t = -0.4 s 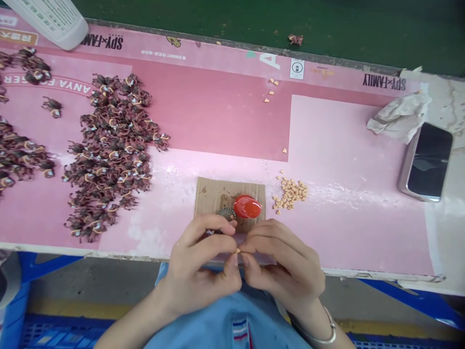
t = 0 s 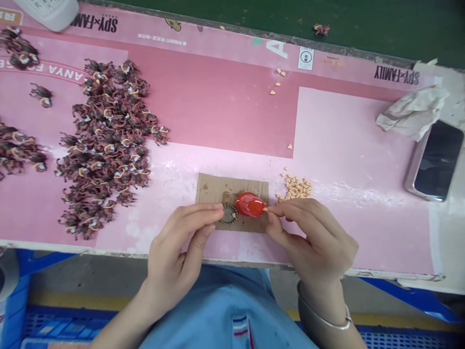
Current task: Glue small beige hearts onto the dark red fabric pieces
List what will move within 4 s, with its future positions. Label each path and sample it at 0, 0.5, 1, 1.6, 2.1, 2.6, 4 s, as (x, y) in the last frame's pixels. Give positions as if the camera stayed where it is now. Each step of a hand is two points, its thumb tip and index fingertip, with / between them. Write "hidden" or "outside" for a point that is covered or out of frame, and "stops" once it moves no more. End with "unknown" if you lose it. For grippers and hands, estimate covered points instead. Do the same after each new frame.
dark red fabric piece: (215, 232) (216, 231) (237, 254) (242, 227) hidden hidden (244, 10)
small beige heart: (265, 209) (265, 207) (254, 249) (247, 225) hidden hidden hidden
small beige heart: hidden hidden hidden hidden (277, 208) (293, 227) (275, 212)
left hand: (205, 224)/(222, 217) (213, 227)/(215, 225) (237, 241)/(229, 249) (233, 218)/(233, 225) unknown
right hand: (274, 205)/(270, 216) (271, 206)/(266, 217) (258, 233)/(256, 253) (284, 235)/(274, 216) (284, 209)/(285, 210) (296, 220)/(292, 234) (283, 212)/(278, 221)

